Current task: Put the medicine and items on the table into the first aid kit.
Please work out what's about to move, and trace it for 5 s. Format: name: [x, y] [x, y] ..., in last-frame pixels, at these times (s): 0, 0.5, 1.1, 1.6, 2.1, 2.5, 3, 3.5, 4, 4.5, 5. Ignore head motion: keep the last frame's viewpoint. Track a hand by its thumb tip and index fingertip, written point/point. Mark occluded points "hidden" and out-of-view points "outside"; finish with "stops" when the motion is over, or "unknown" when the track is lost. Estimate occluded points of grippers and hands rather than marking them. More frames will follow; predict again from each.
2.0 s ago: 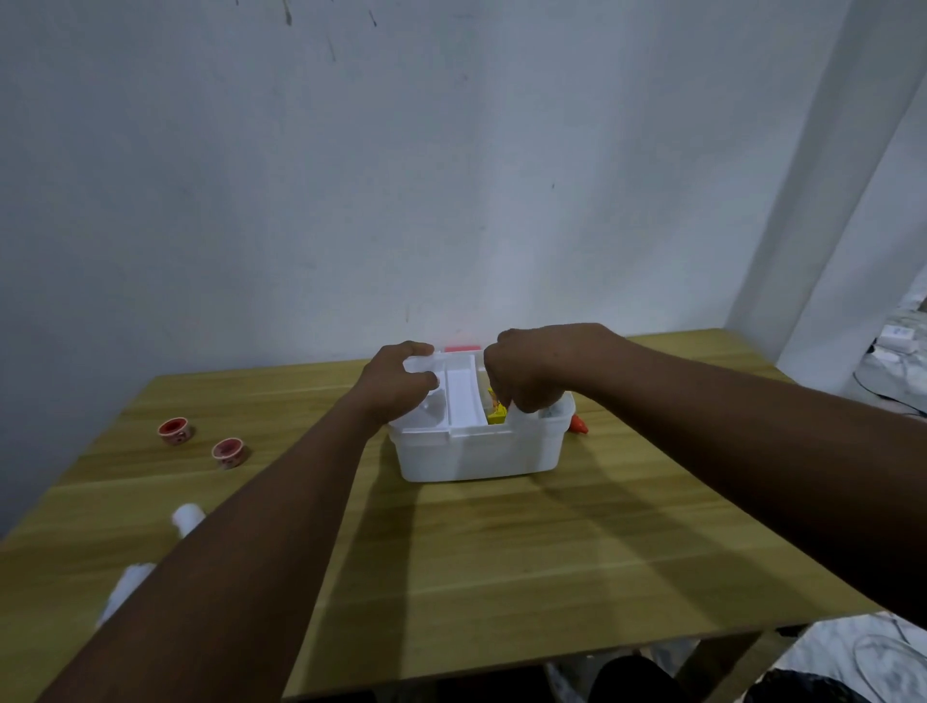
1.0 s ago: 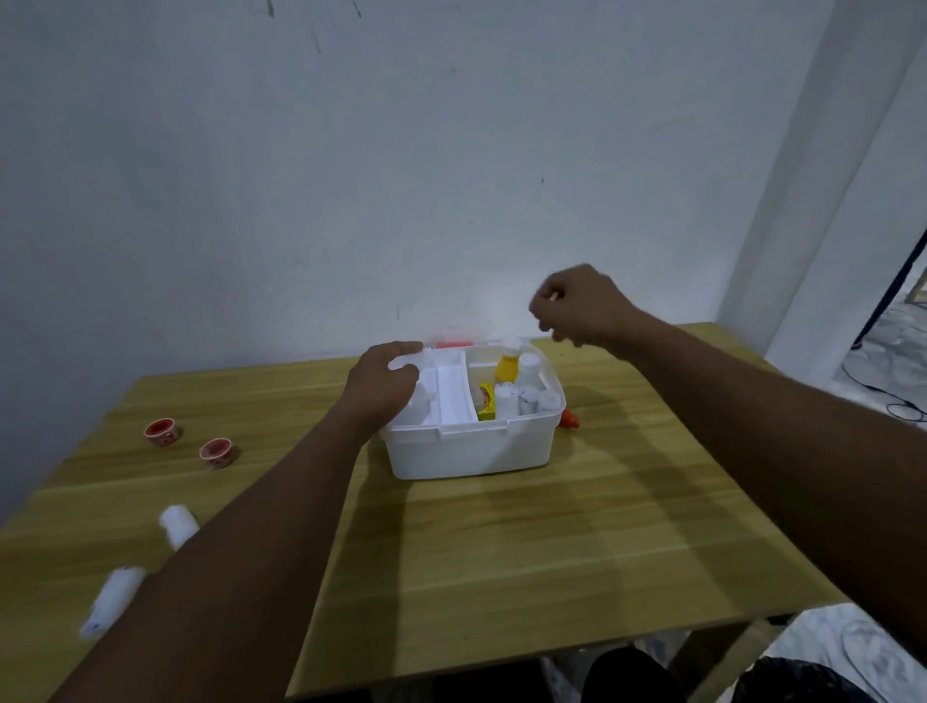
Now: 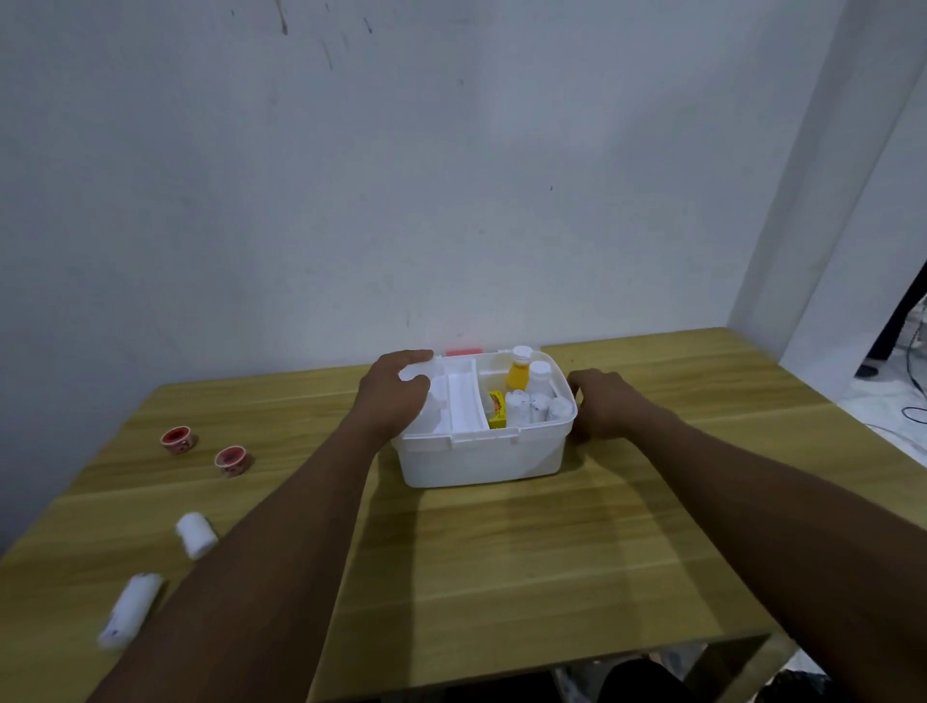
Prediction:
small amber bottle with red cap: [546, 374] [512, 312] [499, 408] [499, 406] [511, 401] [511, 401] [511, 401] [511, 401] [511, 401] hidden hidden
red and white tape roll: [177, 439] [177, 439] [177, 439] [177, 439] [177, 439] [177, 439] [177, 439] [192, 422] [195, 428] [274, 358] [338, 371]
left hand: [419, 378]/[432, 350] [419, 380]/[431, 351] [418, 377]/[429, 349] [415, 376]/[429, 350] [339, 385]/[347, 362] [244, 452]/[224, 423] [259, 453]/[250, 444] [201, 427]/[195, 414] [205, 428]/[199, 409] [309, 368]/[294, 344] [363, 393]/[355, 357]
right hand: [573, 429]/[567, 410] [525, 286]/[519, 286] [518, 399]/[504, 399] [512, 396]/[504, 402] [400, 364]/[404, 366] [348, 415]/[364, 394] [505, 365]/[515, 342] [499, 364]/[510, 341] [439, 370]/[450, 343] [427, 370]/[437, 343] [424, 370]/[437, 341]

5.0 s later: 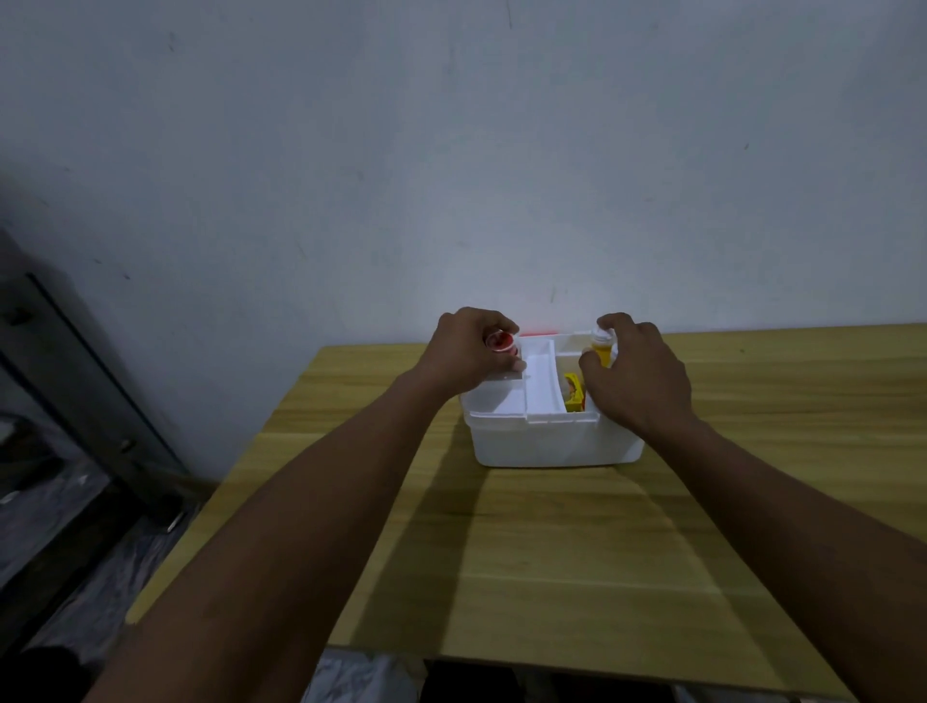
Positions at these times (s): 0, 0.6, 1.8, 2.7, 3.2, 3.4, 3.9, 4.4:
red and white tape roll: [501, 344] [484, 365] stops
red and white tape roll: hidden [477, 357] [455, 374] stops
short white gauze roll: [375, 488] [375, 488] [375, 488] [373, 474] [362, 471] [380, 466] [467, 377] [482, 392]
left hand: [523, 368]/[513, 331] [490, 376]/[485, 342] [411, 419]/[387, 400] [390, 465]/[360, 450] [370, 469]/[338, 489] [385, 465]/[362, 483] [458, 391]/[454, 367] [472, 406]/[471, 343]
right hand: [590, 349]/[602, 319] [590, 352]/[602, 321] [564, 359]/[585, 327] [557, 363]/[578, 330] stops

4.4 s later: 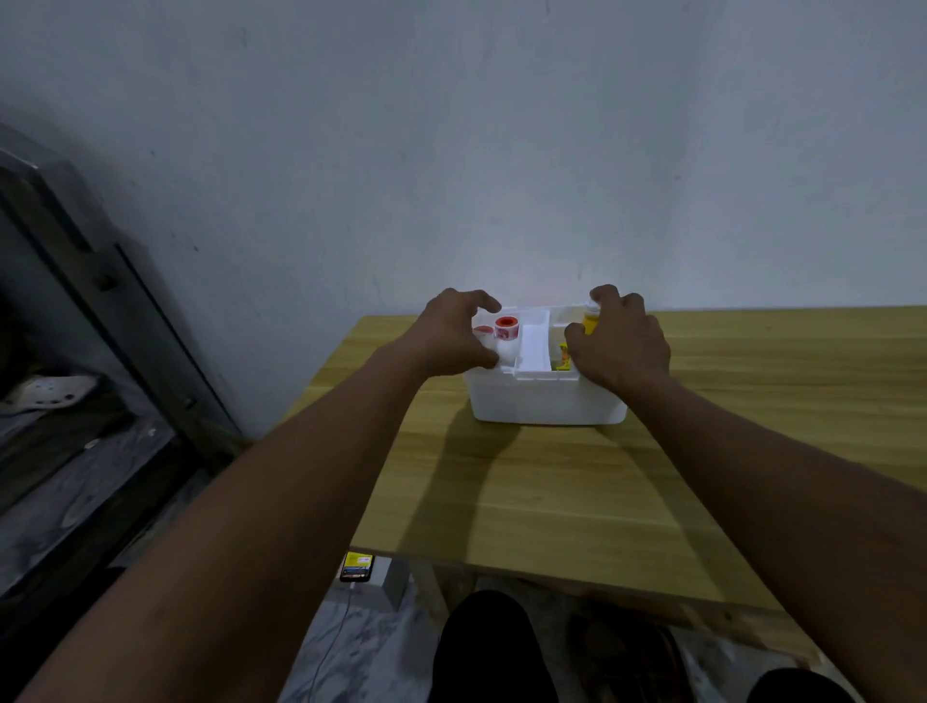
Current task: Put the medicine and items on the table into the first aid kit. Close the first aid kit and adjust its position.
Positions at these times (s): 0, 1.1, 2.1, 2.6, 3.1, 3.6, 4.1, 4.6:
white plastic first aid kit with clear lid: [546, 375] [546, 375] [547, 357] [545, 369] [546, 368] [558, 365] [696, 280] [671, 288]
left hand: [496, 360]/[498, 305] [467, 292]/[466, 326] [431, 244]/[471, 285] [476, 306]/[472, 299] [513, 332]/[491, 301] [519, 354]/[491, 334] [653, 269]/[618, 264] [646, 281]/[607, 273]
right hand: [576, 325]/[596, 294] [607, 285]/[606, 305] [636, 266]/[616, 267] [564, 322]/[594, 292] [557, 394]/[586, 299] [605, 333]/[636, 309] [751, 240]/[773, 233] [709, 270]/[735, 258]

